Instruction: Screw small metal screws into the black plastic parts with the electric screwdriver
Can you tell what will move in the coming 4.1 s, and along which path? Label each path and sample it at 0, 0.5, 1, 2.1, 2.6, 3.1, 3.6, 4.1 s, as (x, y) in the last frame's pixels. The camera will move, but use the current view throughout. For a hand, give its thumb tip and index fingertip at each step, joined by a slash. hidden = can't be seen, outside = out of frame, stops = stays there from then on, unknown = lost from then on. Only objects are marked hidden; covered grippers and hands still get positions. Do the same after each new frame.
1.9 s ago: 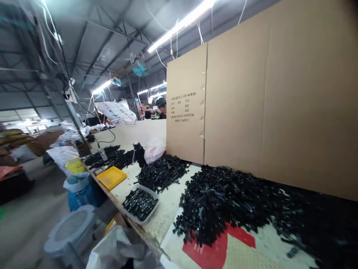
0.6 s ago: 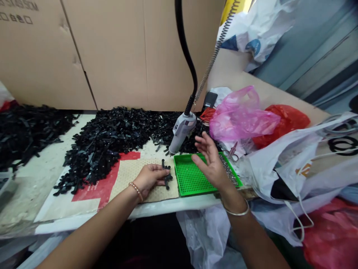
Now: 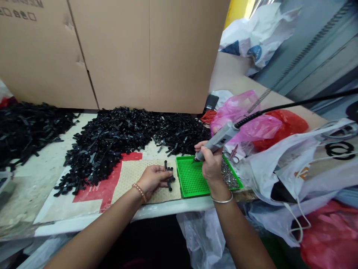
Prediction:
grey electric screwdriver: (217, 141) (213, 143) (211, 143) (208, 143) (217, 142) (197, 136) (194, 135) (194, 136)
right hand: (202, 146)/(208, 136) (197, 145)/(197, 144) (195, 146)/(195, 145) (192, 148)/(193, 147) (201, 143)/(201, 139) (185, 137)/(184, 136) (182, 139)/(182, 137) (181, 139)/(181, 137)

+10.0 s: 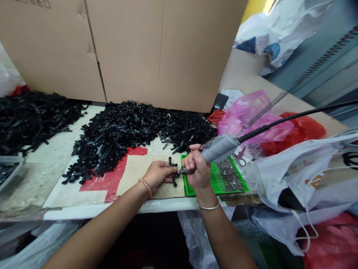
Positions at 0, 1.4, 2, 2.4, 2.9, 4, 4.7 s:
grey electric screwdriver: (214, 151) (252, 146) (244, 149) (244, 149) (249, 145) (209, 142) (199, 142)
left hand: (182, 168)/(172, 171) (181, 170)/(176, 170) (177, 174)/(176, 169) stops
right hand: (195, 151)/(192, 149) (239, 142)/(236, 146) (233, 147)/(230, 147) (231, 148)/(230, 149) (235, 141)/(227, 138) (190, 142)/(189, 140) (179, 145)/(179, 146)

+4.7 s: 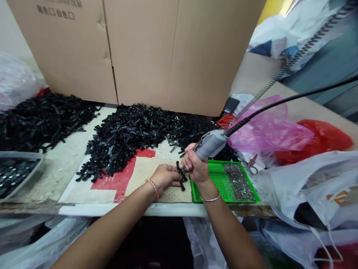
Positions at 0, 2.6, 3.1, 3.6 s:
grey electric screwdriver: (207, 147) hidden hidden (218, 142)
left hand: (184, 178)/(182, 175) outside/(20, 158) outside/(19, 162) (83, 182)/(94, 172)

